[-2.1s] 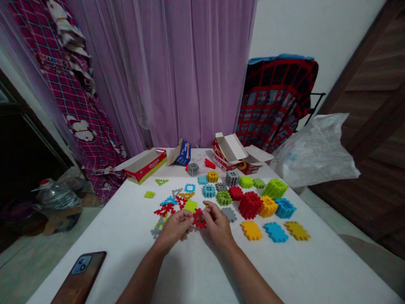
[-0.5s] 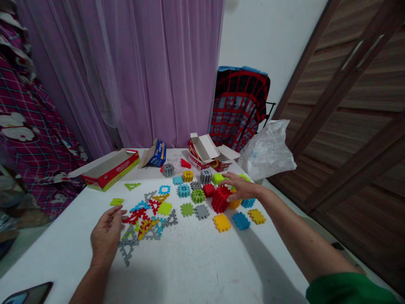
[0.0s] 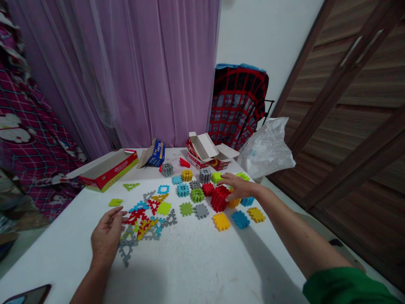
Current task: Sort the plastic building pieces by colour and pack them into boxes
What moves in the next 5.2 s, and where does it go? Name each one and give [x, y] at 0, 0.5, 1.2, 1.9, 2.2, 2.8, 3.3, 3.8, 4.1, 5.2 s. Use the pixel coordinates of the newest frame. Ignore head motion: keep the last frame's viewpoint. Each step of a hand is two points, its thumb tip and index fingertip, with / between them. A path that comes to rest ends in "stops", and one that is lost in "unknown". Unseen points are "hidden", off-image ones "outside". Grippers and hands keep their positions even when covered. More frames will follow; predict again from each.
right hand: [227, 200]/[216, 186] [224, 206]/[214, 188] [241, 172]/[237, 167] [246, 192]/[242, 185] [235, 194]/[229, 187] [235, 195]/[229, 189] [235, 195]/[229, 189] [235, 198]/[229, 189] [235, 198]/[230, 189] [236, 206]/[229, 202]

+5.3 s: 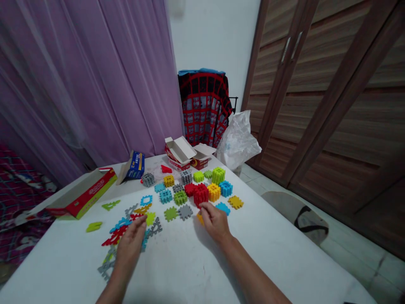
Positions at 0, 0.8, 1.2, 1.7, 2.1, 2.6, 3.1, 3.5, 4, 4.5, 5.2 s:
yellow triangle building piece: [128, 244] [128, 244] [128, 244] [128, 244] [122, 241] [112, 242] [139, 241] [149, 235] [166, 238] [170, 236] [170, 236]
yellow triangle building piece: [143, 209] [143, 209] [143, 209] [143, 209] [143, 209] [143, 209] [143, 209] [143, 209] [143, 209] [143, 212] [161, 229]
left hand: [145, 222]/[146, 217] [108, 248]/[108, 236] [134, 257]/[129, 238] [128, 251]/[128, 239] [124, 246]/[128, 237] [108, 247]/[117, 242] [135, 248]/[140, 247] [133, 247]/[138, 239] [143, 254]/[147, 246] [138, 226]/[141, 219] [156, 222]/[160, 224]
right hand: [203, 209]/[196, 208] [156, 241]/[149, 240] [156, 239]/[151, 242] [157, 239]/[150, 241] [158, 239]/[152, 240] [157, 240]/[151, 240] [144, 242]/[145, 240] [155, 229]/[155, 231] [172, 227]/[172, 229] [174, 221]/[170, 223] [174, 220]/[171, 214]

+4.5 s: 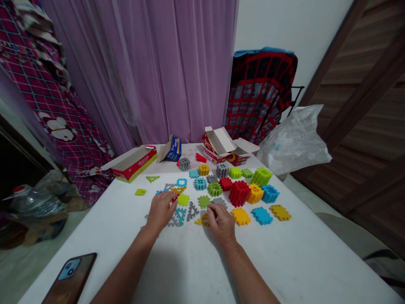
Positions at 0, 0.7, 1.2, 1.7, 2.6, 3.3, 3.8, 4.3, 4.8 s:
yellow triangle building piece: [178, 191] [196, 211] [204, 216] [205, 219] [206, 218] hidden hidden [209, 216] [209, 216]
lime green square building piece: [184, 200] [184, 200] [184, 200] [184, 200] [184, 200] [182, 201] [181, 198] [169, 217] [171, 221]
left hand: [175, 202]/[177, 196] [193, 204]/[195, 206] [200, 224]/[199, 212] [200, 224]/[201, 219] [191, 223]/[193, 217] [154, 213]/[158, 210] [161, 213]/[161, 207] [164, 217]/[166, 212] [163, 218]/[167, 213]
right hand: [211, 208]/[206, 209] [211, 207]/[208, 201] [214, 215]/[211, 217] [213, 227]/[209, 221] [217, 218]/[213, 217] [184, 205]/[185, 202] [187, 198]/[184, 198] [175, 221]/[171, 217] [174, 230]/[170, 223]

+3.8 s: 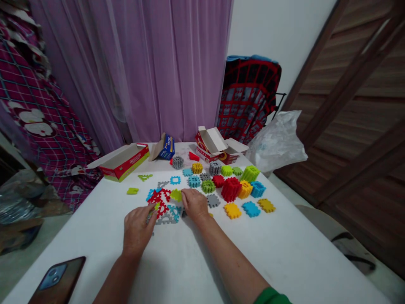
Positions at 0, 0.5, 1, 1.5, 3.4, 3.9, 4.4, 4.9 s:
lime green square building piece: [177, 195] [165, 214] [167, 218] [172, 222] [227, 168] stops
left hand: [156, 211]/[156, 205] [159, 214]/[161, 210] [158, 216]/[163, 210] [162, 217]/[168, 212] unknown
right hand: [182, 196]/[179, 195] [172, 217]/[167, 214] [170, 227]/[166, 220] [172, 236]/[168, 216] [232, 174]/[222, 166] [232, 174]/[221, 165] unknown

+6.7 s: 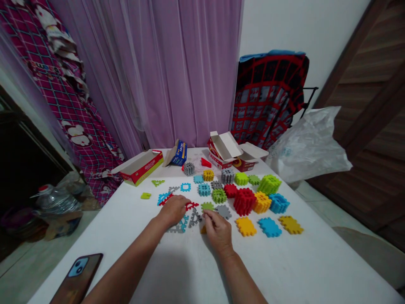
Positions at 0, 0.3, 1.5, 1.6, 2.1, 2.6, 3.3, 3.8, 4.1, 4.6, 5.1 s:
red triangle building piece: [176, 200] [176, 200] [176, 200] [176, 200] [175, 197] [189, 200] stops
left hand: [183, 207]/[191, 203] [188, 205]/[192, 201] [173, 192]/[169, 198] [170, 193]/[168, 196] [172, 198]/[173, 200] [190, 203]/[188, 204] [188, 200]/[188, 201] [168, 194]/[170, 194] [163, 204]/[165, 202] [164, 199]/[166, 200] [168, 199]/[169, 199]

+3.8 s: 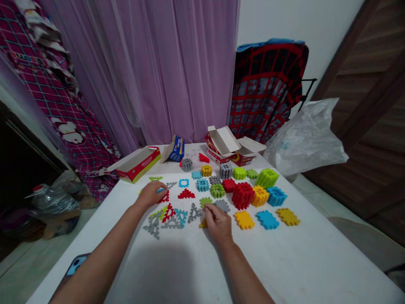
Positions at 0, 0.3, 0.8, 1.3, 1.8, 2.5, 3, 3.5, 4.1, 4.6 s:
red triangle building piece: [165, 197] [165, 197] [165, 197] [168, 194] [168, 197] [177, 191] [188, 193] stops
blue triangle building piece: [161, 190] [161, 193] [161, 194] hidden hidden hidden [149, 200] stops
left hand: [166, 192]/[168, 191] [161, 201]/[163, 200] [162, 196]/[164, 197] [166, 196]/[167, 197] [160, 195]/[162, 196] [175, 193]/[175, 193] [187, 194]/[185, 195] [185, 195]/[186, 197] [184, 195]/[184, 194] [169, 210]/[173, 206]

